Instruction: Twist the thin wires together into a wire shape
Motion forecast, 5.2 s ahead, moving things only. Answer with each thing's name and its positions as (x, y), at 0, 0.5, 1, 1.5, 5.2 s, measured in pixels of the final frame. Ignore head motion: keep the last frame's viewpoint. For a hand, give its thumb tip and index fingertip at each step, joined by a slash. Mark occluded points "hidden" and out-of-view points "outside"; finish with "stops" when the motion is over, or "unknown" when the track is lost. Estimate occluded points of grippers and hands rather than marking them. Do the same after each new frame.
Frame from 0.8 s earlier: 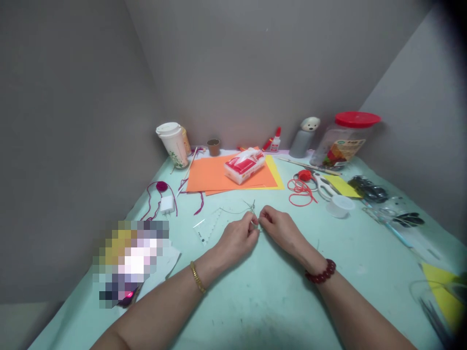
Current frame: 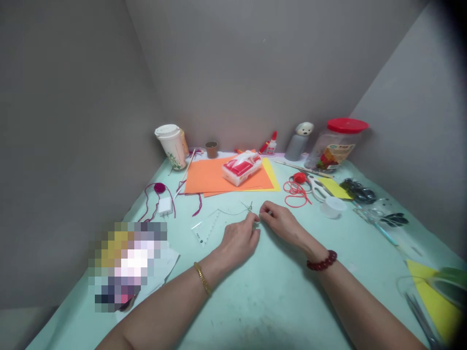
bunch of thin green wires: (252, 215) (253, 217) (253, 216) (251, 214) (249, 226)
left hand: (255, 230)/(257, 221) (257, 230)/(260, 233) (259, 233)/(259, 237) (255, 229)/(255, 234) (266, 271)/(259, 273)
right hand: (264, 215)/(264, 218) (266, 218)/(265, 221) (263, 209)/(262, 211) (263, 200)/(261, 199) (252, 222)/(258, 227)

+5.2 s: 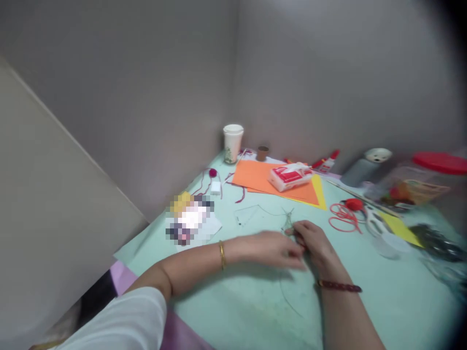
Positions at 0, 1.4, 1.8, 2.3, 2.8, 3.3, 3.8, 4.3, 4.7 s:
left hand: (301, 263)/(292, 263) (290, 212)/(294, 213) (294, 216)/(295, 222) (297, 217)/(295, 226) (288, 226)/(296, 221) (291, 228)/(295, 229) (291, 230)/(294, 230) (290, 225)/(294, 227) (292, 226)/(291, 230)
right hand: (293, 224)/(297, 230) (296, 223)/(297, 227) (298, 223)/(297, 227) (299, 224)/(298, 227) (298, 225)/(298, 227) (298, 226)/(299, 227) (298, 225)/(298, 227) (298, 222)/(299, 226) (304, 222)/(299, 226)

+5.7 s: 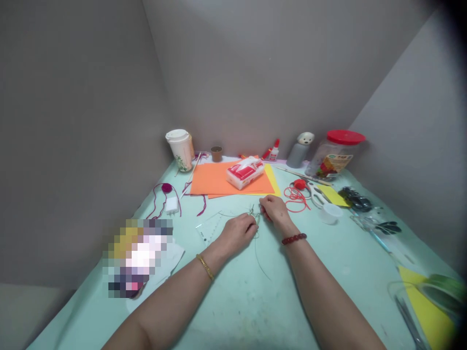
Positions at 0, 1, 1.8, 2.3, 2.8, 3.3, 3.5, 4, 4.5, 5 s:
left hand: (255, 226)/(255, 230) (257, 231)/(255, 237) (255, 231)/(254, 237) (260, 229)/(260, 234) (253, 219)/(257, 220) (247, 208)/(248, 211) (246, 207)/(247, 210) (246, 204)/(248, 207) (245, 206)/(246, 208) (245, 209)/(247, 212)
right hand: (262, 202)/(262, 207) (257, 194)/(256, 196) (262, 194)/(261, 199) (256, 218)/(256, 221) (251, 218)/(255, 221) (253, 218)/(254, 220) stops

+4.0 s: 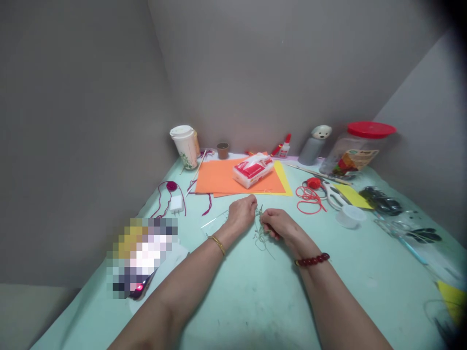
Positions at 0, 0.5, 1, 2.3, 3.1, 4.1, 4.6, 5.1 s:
left hand: (254, 204)/(256, 207) (252, 206)/(253, 209) (253, 210)/(254, 212) (256, 209)/(254, 212) (248, 201)/(250, 201) (253, 210)/(257, 213) (248, 209)/(252, 212) (237, 210)/(239, 214)
right hand: (263, 220)/(264, 223) (264, 220)/(266, 223) (264, 220)/(265, 223) (263, 221)/(265, 224) (263, 221)/(266, 224) (262, 217)/(262, 224) (268, 217)/(270, 221) (272, 217)/(273, 222)

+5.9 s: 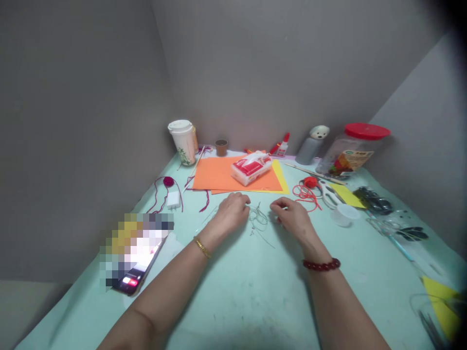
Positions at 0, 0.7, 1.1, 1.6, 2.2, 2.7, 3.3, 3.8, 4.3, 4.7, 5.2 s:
left hand: (244, 208)/(249, 206) (240, 213)/(240, 218) (226, 219)/(228, 222) (255, 213)/(254, 212) (252, 214)/(254, 216) (250, 216)/(254, 219) (253, 213)/(254, 215) stops
right hand: (275, 208)/(274, 210) (266, 215)/(266, 217) (266, 219)/(264, 219) (266, 219)/(263, 219) (270, 211)/(267, 214) (264, 212)/(264, 216) stops

